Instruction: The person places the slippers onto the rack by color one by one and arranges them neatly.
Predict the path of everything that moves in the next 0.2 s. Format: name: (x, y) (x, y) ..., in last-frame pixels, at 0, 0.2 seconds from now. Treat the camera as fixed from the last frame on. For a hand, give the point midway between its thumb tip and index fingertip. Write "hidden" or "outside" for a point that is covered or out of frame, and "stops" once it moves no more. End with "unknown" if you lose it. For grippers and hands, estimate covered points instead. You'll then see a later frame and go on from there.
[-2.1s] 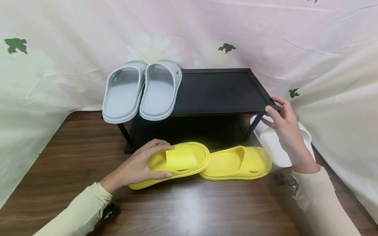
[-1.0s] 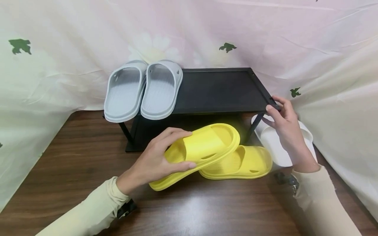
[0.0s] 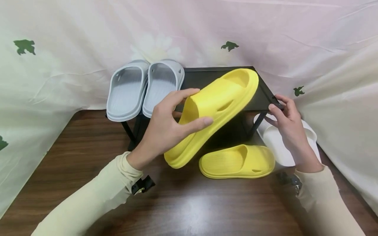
yellow slipper: (211, 115) (213, 107)
left hand: (207, 106) (213, 93)

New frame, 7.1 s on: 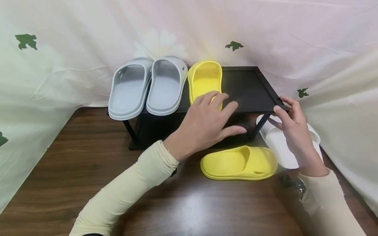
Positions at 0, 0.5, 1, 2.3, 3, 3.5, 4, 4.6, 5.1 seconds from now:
yellow slipper: (239, 163) (239, 163) (239, 163) (239, 163) (240, 163) (239, 155) (239, 152) (240, 150) (243, 152)
left hand: (243, 118) (250, 135) (249, 149) (258, 166) (254, 164) (250, 155) (248, 151) (249, 147) (252, 146)

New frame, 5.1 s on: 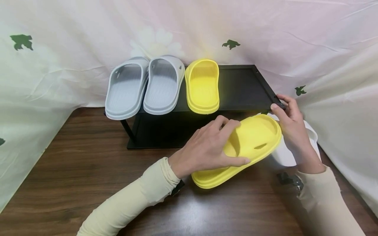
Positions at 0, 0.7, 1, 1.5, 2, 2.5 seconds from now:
yellow slipper: (239, 150) (243, 153) (247, 150) (248, 141) (249, 124) (246, 110)
left hand: (248, 145) (253, 144) (255, 142) (255, 131) (257, 109) (256, 90)

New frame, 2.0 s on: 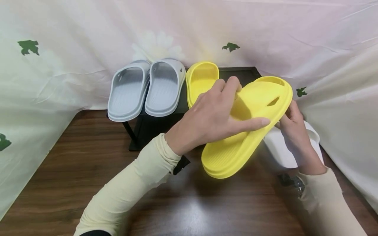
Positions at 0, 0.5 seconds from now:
yellow slipper: (247, 125) (245, 111)
left hand: (255, 110) (254, 91)

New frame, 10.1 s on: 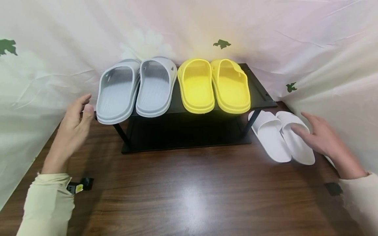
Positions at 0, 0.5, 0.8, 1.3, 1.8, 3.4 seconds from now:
left hand: (89, 98) (93, 105) (95, 109) (102, 110) (102, 112) unknown
right hand: (304, 118) (305, 128) (309, 132) (310, 141) (309, 151) unknown

